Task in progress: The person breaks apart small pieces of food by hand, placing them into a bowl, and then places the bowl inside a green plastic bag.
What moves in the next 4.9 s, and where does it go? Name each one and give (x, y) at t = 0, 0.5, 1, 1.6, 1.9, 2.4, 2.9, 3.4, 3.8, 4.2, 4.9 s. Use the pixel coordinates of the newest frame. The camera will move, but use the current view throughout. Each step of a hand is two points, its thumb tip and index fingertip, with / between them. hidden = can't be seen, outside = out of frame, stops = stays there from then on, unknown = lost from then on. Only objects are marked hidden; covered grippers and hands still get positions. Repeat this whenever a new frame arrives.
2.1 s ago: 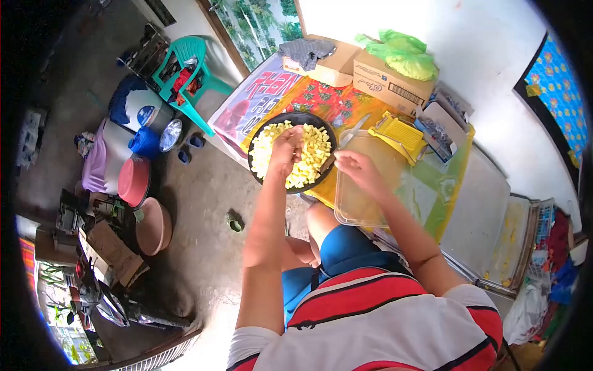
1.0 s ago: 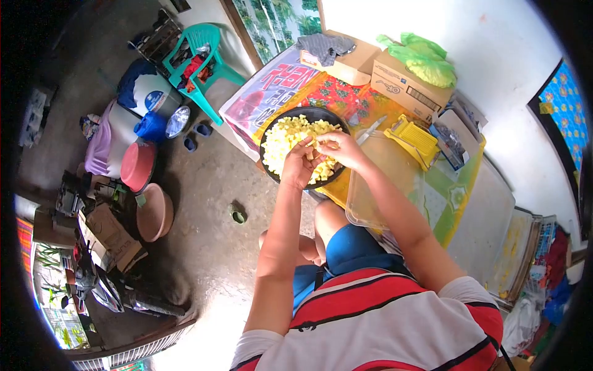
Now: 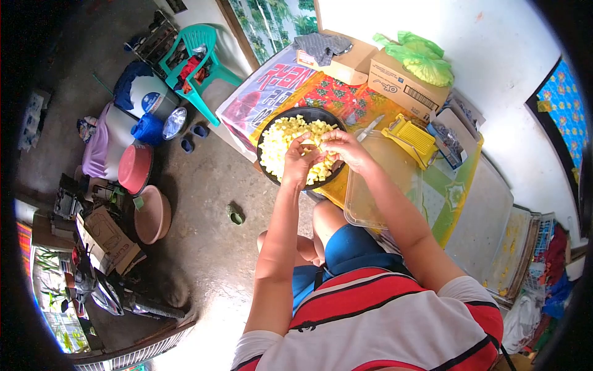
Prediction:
small yellow cheese bits: (313, 145) (304, 140) (305, 143) (309, 140) (314, 136) (316, 140) (315, 140) (313, 131) hidden hidden hidden
left hand: (318, 150)/(310, 136) (302, 133)/(301, 132) (295, 132)/(305, 130) (301, 137)/(305, 136) (309, 138)/(310, 139) (305, 137)/(310, 138) (308, 138)/(311, 141) (309, 132)/(309, 132) (302, 128)/(302, 121) (338, 156)/(326, 145) (378, 198)/(374, 186)
right hand: (324, 144)/(323, 139) (328, 133)/(324, 127) (307, 146)/(304, 137) (316, 139)/(312, 130) (319, 137)/(316, 128) (321, 139)/(320, 132) (321, 139)/(318, 134) (321, 132)/(318, 127) (323, 131)/(320, 125) (379, 170)/(378, 157) (388, 193)/(386, 176)

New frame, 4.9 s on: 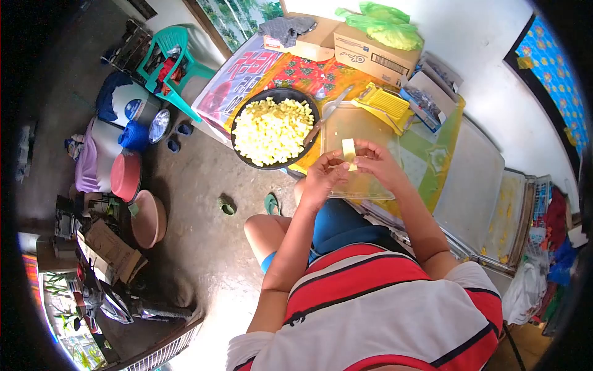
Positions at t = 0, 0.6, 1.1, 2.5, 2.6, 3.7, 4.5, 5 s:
pale yellow cheese slab: (349, 153) (342, 156) (340, 155) (340, 165) (341, 163) (338, 168) (356, 158) (350, 161)
left hand: (345, 164)/(342, 154) (340, 165)/(342, 153) (341, 172)/(342, 155) (327, 150)/(338, 154) (326, 151)/(338, 155) (322, 157)/(331, 156) (329, 154)/(337, 150) (325, 152)/(339, 152)
right hand: (356, 159)/(353, 142) (351, 161)/(346, 138) (349, 166)/(343, 139) (344, 163)/(340, 150) (344, 161)/(339, 149) (336, 168)/(336, 163) (359, 155)/(357, 153) (354, 160)/(350, 156)

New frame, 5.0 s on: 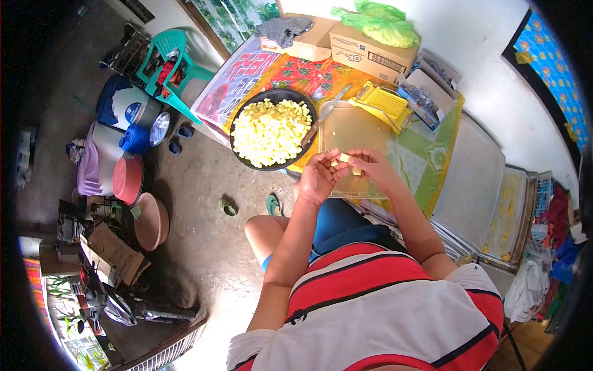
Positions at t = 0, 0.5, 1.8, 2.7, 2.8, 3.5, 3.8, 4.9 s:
pale yellow cheese slab: (347, 161) (347, 164) (344, 164) (349, 164) (349, 164) (340, 173) (346, 169) (348, 160)
left hand: (322, 153)/(335, 152) (336, 158)/(340, 161) (334, 158)/(339, 160) (340, 161)/(343, 162) (338, 161)/(343, 161) (330, 159)/(342, 162) (334, 164)/(342, 163) (347, 167)/(349, 165)

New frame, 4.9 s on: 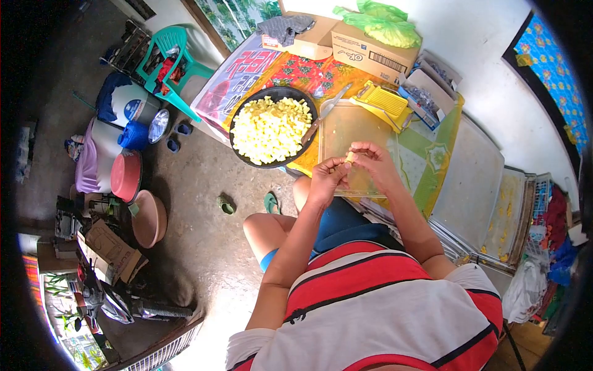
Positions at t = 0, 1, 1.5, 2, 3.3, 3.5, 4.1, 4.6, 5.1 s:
pale yellow cheese slab: (349, 158) (348, 158) (348, 160) (349, 158) (344, 170) (345, 170) (350, 165) (350, 162) (345, 167)
left hand: (348, 165)/(349, 163) (344, 162)/(345, 159) (343, 163)/(346, 159) (345, 165)/(345, 155) (338, 163)/(348, 159) (341, 169)/(349, 157) (339, 177)/(344, 156) (339, 170)/(339, 152) (336, 166)/(335, 155)
right hand: (355, 157)/(352, 146) (355, 161)/(350, 152) (357, 160)/(352, 153) (359, 157)/(353, 150) (353, 159)/(350, 154) (357, 156)/(353, 151) (364, 154)/(357, 148) (358, 161)/(351, 155) (349, 166)/(344, 162)

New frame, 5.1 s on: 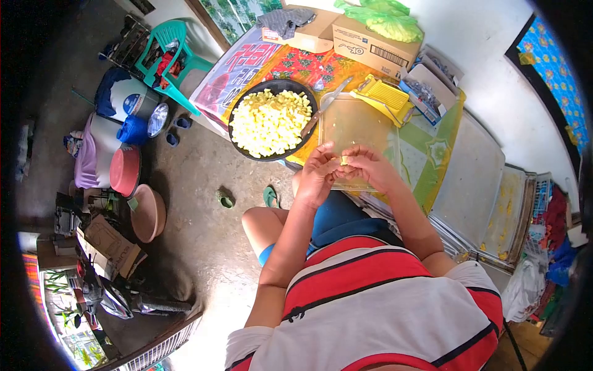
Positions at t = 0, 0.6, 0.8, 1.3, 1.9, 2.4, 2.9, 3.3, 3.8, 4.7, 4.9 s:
pale yellow cheese slab: (345, 160) (343, 156) (343, 156) (343, 158) (342, 158) (341, 159) (341, 163) (343, 158) (341, 160) (320, 173) (310, 176)
left hand: (336, 159)/(335, 148) (337, 160)/(340, 159) (338, 161)/(342, 160) (338, 161)/(343, 163) (341, 162)/(344, 162) (339, 160)/(341, 167) (337, 159)/(341, 164) (341, 162)/(345, 169) (342, 165)/(345, 168) (319, 164)/(322, 162) (308, 160)/(315, 161)
right hand: (349, 159)/(344, 155) (349, 155)/(345, 151) (350, 156)/(346, 151) (349, 158)/(346, 154) (348, 160)/(345, 155) (349, 162)/(345, 156) (350, 158)/(346, 154) (350, 159)/(346, 153) (350, 160)/(345, 155) (315, 122)/(313, 120) (296, 115)/(294, 113)

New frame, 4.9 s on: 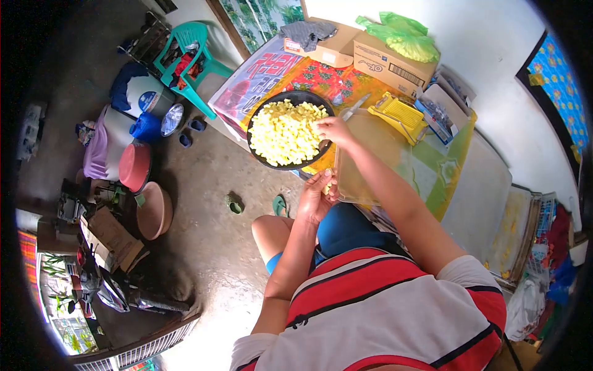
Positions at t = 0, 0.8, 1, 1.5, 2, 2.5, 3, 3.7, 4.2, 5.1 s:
pale yellow cheese slab: (328, 187) (322, 177) (322, 178) (300, 133) hidden hidden hidden hidden hidden hidden
thin yellow cheese slice: hidden hidden hidden hidden (370, 157) (370, 157) (370, 157) (372, 160) (363, 163) (365, 170)
left hand: (327, 172)/(334, 173) (317, 163)/(325, 162) (321, 164)/(326, 163) (303, 131)/(301, 135) (287, 107)/(290, 102) (282, 108)/(278, 102) (319, 145)/(315, 138) (352, 166)/(351, 162) (358, 161)/(358, 165) (358, 170)/(360, 170)
right hand: (315, 127)/(313, 125) (328, 175)/(321, 164) (329, 175)/(321, 162) (351, 148)/(344, 140) (343, 138)/(339, 131) (306, 108)/(301, 103) (362, 149)/(361, 139) (376, 163)/(372, 154) (373, 166)/(366, 161) (368, 172)/(365, 162)

